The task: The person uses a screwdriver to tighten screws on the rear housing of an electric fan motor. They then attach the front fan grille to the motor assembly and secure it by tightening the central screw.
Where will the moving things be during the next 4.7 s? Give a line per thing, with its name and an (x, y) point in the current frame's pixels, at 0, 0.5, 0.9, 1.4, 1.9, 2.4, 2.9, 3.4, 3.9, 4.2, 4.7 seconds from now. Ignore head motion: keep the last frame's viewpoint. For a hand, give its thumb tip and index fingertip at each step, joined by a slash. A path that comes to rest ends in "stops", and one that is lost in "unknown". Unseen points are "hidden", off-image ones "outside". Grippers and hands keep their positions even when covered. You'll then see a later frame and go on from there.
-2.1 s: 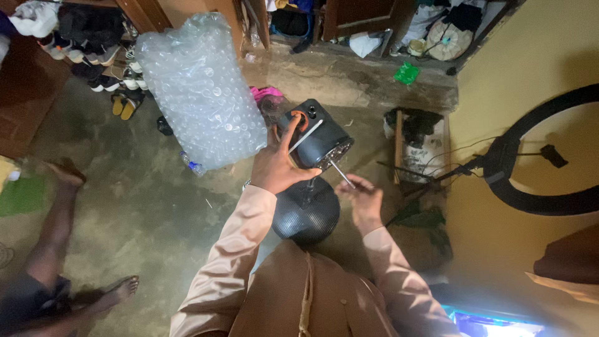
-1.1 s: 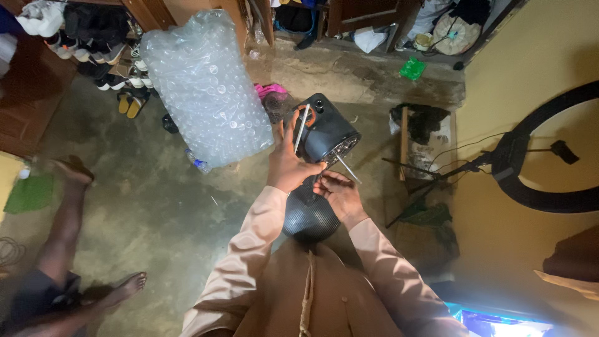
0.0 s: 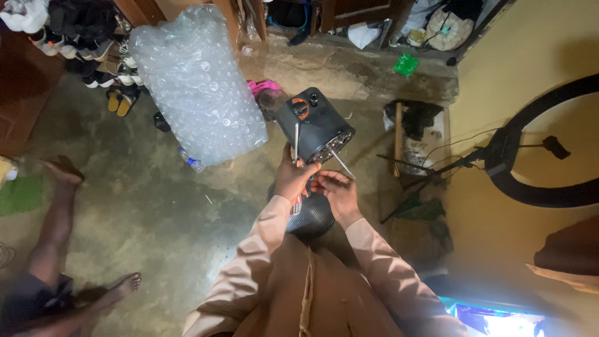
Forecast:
left hand: (316, 165)/(293, 141) (326, 159)/(307, 135) (322, 161)/(313, 156) (321, 162)/(312, 145) (321, 164)/(305, 140) (321, 163)/(303, 141) (320, 165)/(302, 143) (319, 164)/(299, 142) (319, 163)/(303, 144) (319, 163)/(303, 143) (321, 164)/(298, 142)
right hand: (324, 179)/(321, 174) (324, 173)/(323, 164) (335, 167)/(342, 147) (334, 168)/(349, 144) (327, 177)/(330, 170) (324, 175)/(328, 171) (324, 174)/(326, 172) (321, 174)/(317, 173) (319, 174)/(315, 174) (320, 172)/(317, 175) (324, 180)/(319, 180)

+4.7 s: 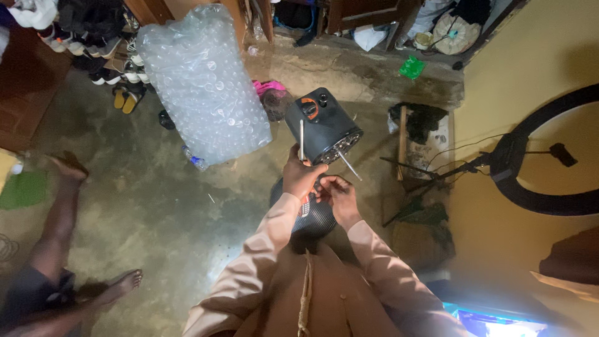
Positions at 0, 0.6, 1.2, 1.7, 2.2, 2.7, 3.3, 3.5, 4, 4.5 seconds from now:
black fan motor housing with orange dial: (323, 124) (322, 125) (323, 125) (324, 124) (318, 124) (309, 128) (302, 132) (303, 132) (306, 129) (314, 126)
screwdriver with red and white handle: (303, 164) (301, 165) (303, 164) (302, 163) (297, 164) (287, 167) (276, 172) (277, 173) (282, 171) (293, 170)
left hand: (323, 165)/(302, 143) (324, 165)/(305, 142) (324, 164)/(306, 141) (324, 164)/(305, 141) (319, 164)/(301, 144) (310, 168)/(294, 148) (304, 168)/(288, 154) (306, 168)/(291, 154) (307, 164)/(293, 157) (311, 151)/(302, 150)
right hand: (326, 181)/(322, 181) (326, 175)/(321, 176) (328, 177)/(328, 173) (326, 177)/(324, 172) (325, 174)/(323, 172) (315, 175)/(316, 173) (306, 181)/(309, 178) (307, 179)/(309, 177) (309, 177)/(311, 173) (319, 177)/(318, 172)

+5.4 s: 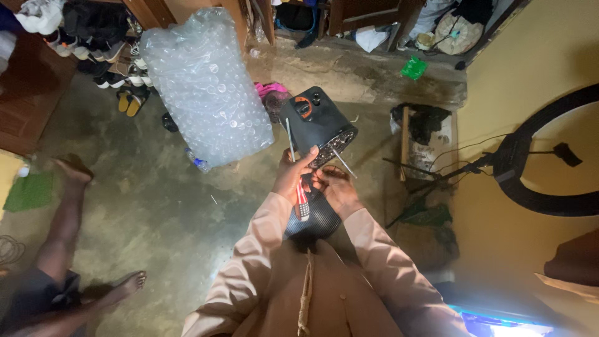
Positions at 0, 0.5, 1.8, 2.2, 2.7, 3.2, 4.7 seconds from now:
left hand: (315, 149)/(304, 152) (313, 150)/(303, 150) (309, 146)/(303, 150) (318, 150)/(306, 145) (322, 150)/(306, 152) (325, 143)/(312, 148) (326, 144)/(309, 154)
right hand: (320, 170)/(321, 169) (323, 174)/(320, 170) (325, 171)/(321, 171) (341, 175)/(356, 150) (343, 171)/(364, 134) (343, 174)/(363, 139) (323, 174)/(325, 173)

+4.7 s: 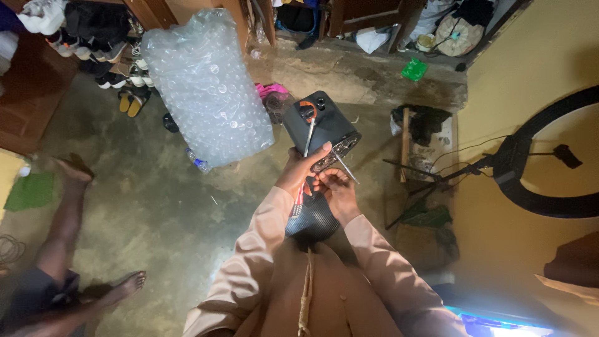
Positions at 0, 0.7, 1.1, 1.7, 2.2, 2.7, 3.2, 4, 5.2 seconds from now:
screwdriver with red and white handle: (304, 165) (304, 166) (303, 165) (303, 168) (310, 192) (343, 217) (343, 212) (346, 211) (337, 214)
left hand: (327, 145)/(309, 155) (327, 147)/(308, 156) (327, 148)/(309, 157) (326, 147)/(309, 152) (310, 156)/(309, 148) (299, 171)/(311, 170) (301, 170)/(310, 173) (300, 173)/(309, 174) (303, 157)/(317, 167)
right hand: (323, 175)/(325, 174) (321, 174)/(317, 174) (321, 175)/(317, 176) (316, 196)/(312, 186) (321, 222)/(320, 201) (360, 246)/(353, 230) (358, 240)/(356, 225) (360, 238)/(360, 220) (342, 247)/(354, 238)

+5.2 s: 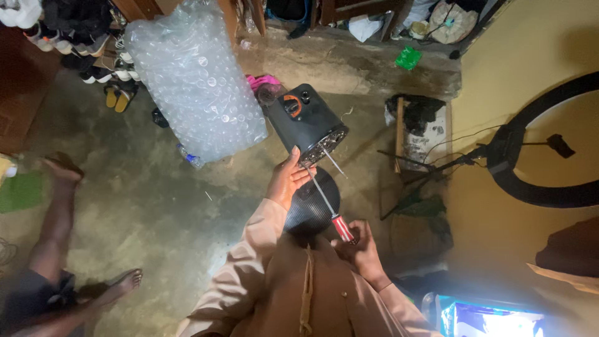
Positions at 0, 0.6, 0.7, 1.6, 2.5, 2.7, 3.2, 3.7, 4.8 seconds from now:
left hand: (293, 150)/(309, 160) (291, 149)/(307, 158) (291, 149)/(305, 157) (310, 180)/(321, 180) (309, 170)/(316, 170) (304, 169)/(316, 168) (296, 167)/(300, 163) (299, 132)/(295, 126) (298, 139)/(301, 137)
right hand: (335, 241)/(346, 231) (339, 230)/(343, 227) (345, 222)/(347, 222) (341, 228)/(337, 230) (325, 226)/(332, 211) (335, 215)/(325, 213) (332, 222)/(332, 213) (335, 217)/(336, 212) (342, 226)/(348, 217)

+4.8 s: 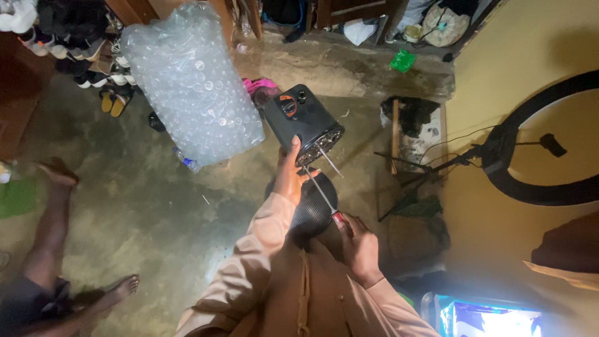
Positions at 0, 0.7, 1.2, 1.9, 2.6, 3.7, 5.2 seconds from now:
left hand: (296, 141)/(298, 140) (289, 148)/(300, 146) (291, 147)/(301, 147) (298, 138)/(289, 136) (299, 141)/(295, 142) (297, 142)/(295, 142) (303, 146)/(306, 149)
right hand: (340, 228)/(346, 218) (341, 224)/(346, 219) (341, 230)/(348, 220) (340, 228)/(344, 215) (328, 227)/(331, 229) (329, 242)/(332, 220) (331, 231)/(328, 237)

